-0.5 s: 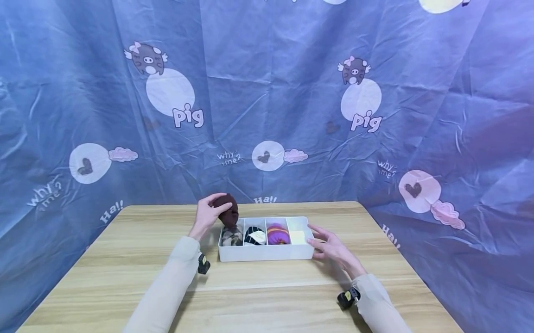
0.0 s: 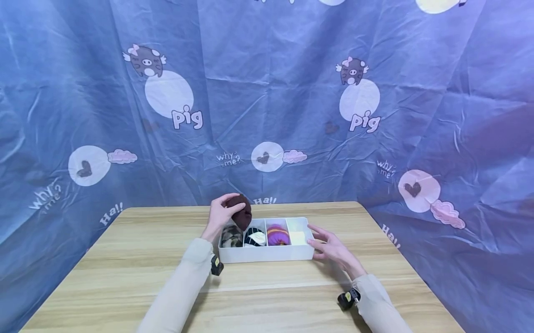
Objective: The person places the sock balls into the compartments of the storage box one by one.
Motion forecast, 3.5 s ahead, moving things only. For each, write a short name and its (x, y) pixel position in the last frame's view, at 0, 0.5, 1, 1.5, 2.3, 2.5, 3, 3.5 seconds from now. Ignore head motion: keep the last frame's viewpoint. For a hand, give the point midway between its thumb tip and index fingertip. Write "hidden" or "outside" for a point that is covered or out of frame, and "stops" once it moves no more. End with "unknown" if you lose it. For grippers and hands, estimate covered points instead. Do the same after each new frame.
dark brown sock ball: (240, 212) (252, 215) (268, 220) (283, 223) (298, 227) (299, 232) stops
left hand: (246, 201) (259, 203) (276, 209) (290, 213) (309, 220) (312, 225) (303, 225) (296, 225)

